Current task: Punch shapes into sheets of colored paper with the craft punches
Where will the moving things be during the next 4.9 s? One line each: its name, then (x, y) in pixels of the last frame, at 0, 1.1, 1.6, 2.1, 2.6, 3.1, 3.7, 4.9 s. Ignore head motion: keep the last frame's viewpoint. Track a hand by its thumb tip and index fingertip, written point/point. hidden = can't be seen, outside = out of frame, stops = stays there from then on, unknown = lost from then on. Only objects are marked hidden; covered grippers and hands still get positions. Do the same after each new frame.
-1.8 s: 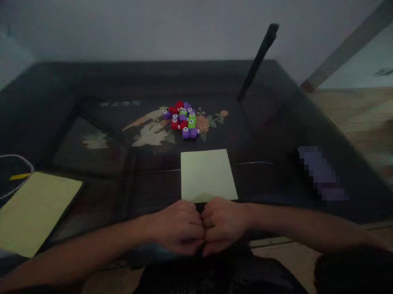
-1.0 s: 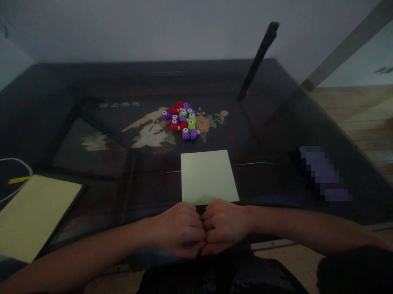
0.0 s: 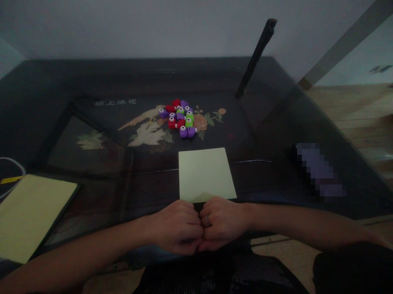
light green paper sheet: (206, 173) (206, 173) (206, 173) (206, 174) (200, 169) (201, 170) (201, 170) (198, 171)
left hand: (203, 240)/(192, 244) (181, 166)/(187, 163) (202, 198)/(204, 183) (197, 200)/(201, 195) (192, 195)/(196, 191) (193, 196)/(196, 191) (192, 196)/(196, 191) (178, 170)/(180, 176)
right hand: (199, 253)/(207, 237) (228, 165)/(228, 163) (222, 162)/(219, 145) (215, 156)/(215, 150) (213, 150)/(211, 146) (212, 146)/(216, 145) (212, 146)/(209, 147) (220, 146)/(218, 144)

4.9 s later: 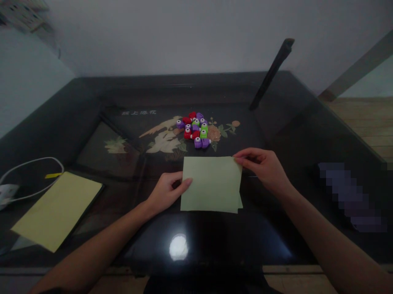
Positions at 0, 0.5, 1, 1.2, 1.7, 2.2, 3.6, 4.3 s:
light green paper sheet: (211, 183) (207, 183) (208, 189) (207, 186) (207, 185) (207, 186) (208, 191) (206, 188)
purple craft punch: (206, 143) (206, 143) (210, 141) (223, 140) (248, 156) (247, 163) (244, 167) (243, 168)
left hand: (192, 180)/(193, 187) (188, 174)/(187, 184) (190, 177)/(189, 187) (189, 175)/(187, 185) (189, 173)/(189, 181) (189, 174)/(188, 182) (191, 179)/(189, 190) (188, 180)/(183, 191)
right hand: (234, 160)/(232, 158) (221, 139)/(221, 143) (206, 146)/(210, 141) (218, 147)/(221, 136) (253, 154)/(246, 149) (248, 164)/(246, 157) (243, 174)/(239, 161) (240, 175)/(237, 161)

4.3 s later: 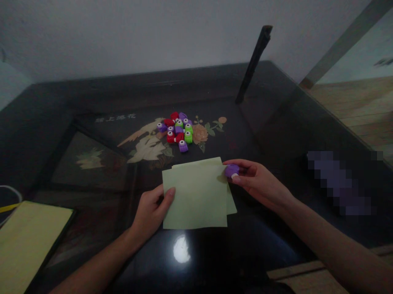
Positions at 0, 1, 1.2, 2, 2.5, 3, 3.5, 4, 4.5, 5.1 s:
left hand: (174, 191)/(170, 204) (174, 195)/(173, 205) (174, 194)/(174, 204) (179, 192)/(177, 203) stops
right hand: (229, 180)/(225, 164) (228, 184)/(226, 164) (228, 184)/(225, 166) (228, 171)/(226, 171) (227, 175)/(224, 179) (225, 176)/(222, 179) (226, 174)/(222, 177) stops

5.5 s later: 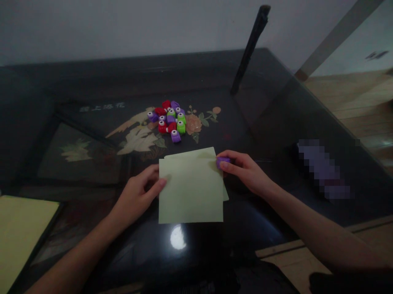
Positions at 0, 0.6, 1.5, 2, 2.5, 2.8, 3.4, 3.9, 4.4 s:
light green paper sheet: (191, 189) (191, 193) (190, 193) (191, 188) (187, 198) (184, 196) (171, 194) (185, 237) (184, 236)
purple craft punch: (222, 163) (219, 166) (218, 165) (222, 163) (222, 160) (229, 155) (239, 146) (213, 159) (242, 154)
left hand: (166, 178)/(169, 171) (231, 178)/(221, 167) (227, 176)/(220, 164) (180, 167)/(172, 138) (175, 175)/(173, 167) (171, 172)/(168, 164) (162, 169)/(161, 160) (183, 199)/(191, 195) (182, 197)/(190, 193)
right hand: (218, 165)/(215, 164) (214, 173)/(209, 166) (213, 172)/(208, 165) (218, 168)/(215, 162) (222, 154)/(214, 165) (232, 142)/(216, 160) (245, 132)/(229, 151) (223, 149)/(208, 160) (251, 142)/(237, 154)

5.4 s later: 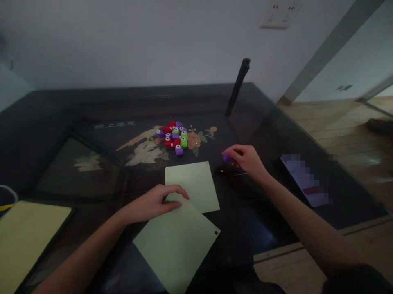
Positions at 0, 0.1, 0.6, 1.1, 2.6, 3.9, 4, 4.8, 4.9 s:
light green paper sheet: (177, 238) (176, 238) (175, 237) (186, 213) (250, 175) (239, 175) (239, 175) (236, 178) (237, 177)
light green paper sheet: (191, 188) (191, 188) (191, 188) hidden (189, 190) (174, 195) (174, 195) (175, 192) (176, 192)
stack of light green paper: (191, 189) (191, 189) (191, 189) (191, 189) (188, 192) (174, 197) (174, 197) (177, 193) (177, 193)
purple craft punch: (227, 157) (225, 147) (211, 123) (208, 125) stops
left hand: (181, 203)/(188, 200) (180, 202)/(187, 199) (178, 203)/(187, 199) (177, 186)/(180, 181) (216, 184)/(221, 174) (203, 182)/(211, 173) (203, 178)/(211, 172) (183, 176)/(187, 175) (172, 183)/(177, 180)
right hand: (224, 150)/(224, 156) (222, 141)/(222, 146) (205, 123)/(207, 125) (217, 124)/(212, 131) (261, 169)/(259, 160) (250, 169)/(250, 160) (250, 170)/(250, 158) (250, 170)/(246, 159) (242, 176)/(237, 165)

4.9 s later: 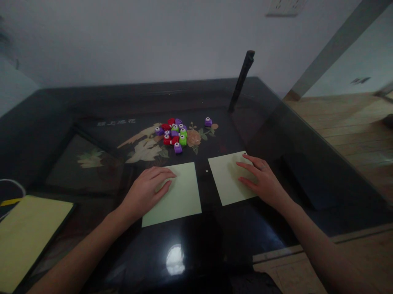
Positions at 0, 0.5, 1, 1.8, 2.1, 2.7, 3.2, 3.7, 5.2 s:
light green paper sheet: (236, 177) (233, 178) (230, 179) (223, 183) stops
light green paper sheet: (173, 191) (172, 192) (173, 192) (174, 190) (174, 190) (174, 190) (174, 184) (170, 195) (180, 199)
stack of light green paper: (173, 193) (171, 193) (170, 192) (167, 194) (164, 195) (164, 195) (164, 195) hidden hidden
purple craft punch: (178, 148) (178, 148) (178, 148) (178, 148) (178, 148) (178, 148) (178, 148) (178, 148) (216, 161)
left hand: (169, 182)/(175, 178) (168, 215)/(178, 183) (166, 218)/(179, 186) (169, 216)/(182, 189) (150, 173)/(152, 162) (151, 174)/(155, 166) (145, 168)/(148, 169) (159, 183)/(159, 187) (156, 183)/(164, 182)
right hand: (241, 176)/(237, 165) (238, 183)/(234, 169) (240, 178)/(237, 168) (240, 172)/(239, 169) (198, 199)/(193, 187) (194, 207)/(185, 192) (198, 192)/(191, 180) (192, 219)/(184, 197) (211, 167)/(210, 157)

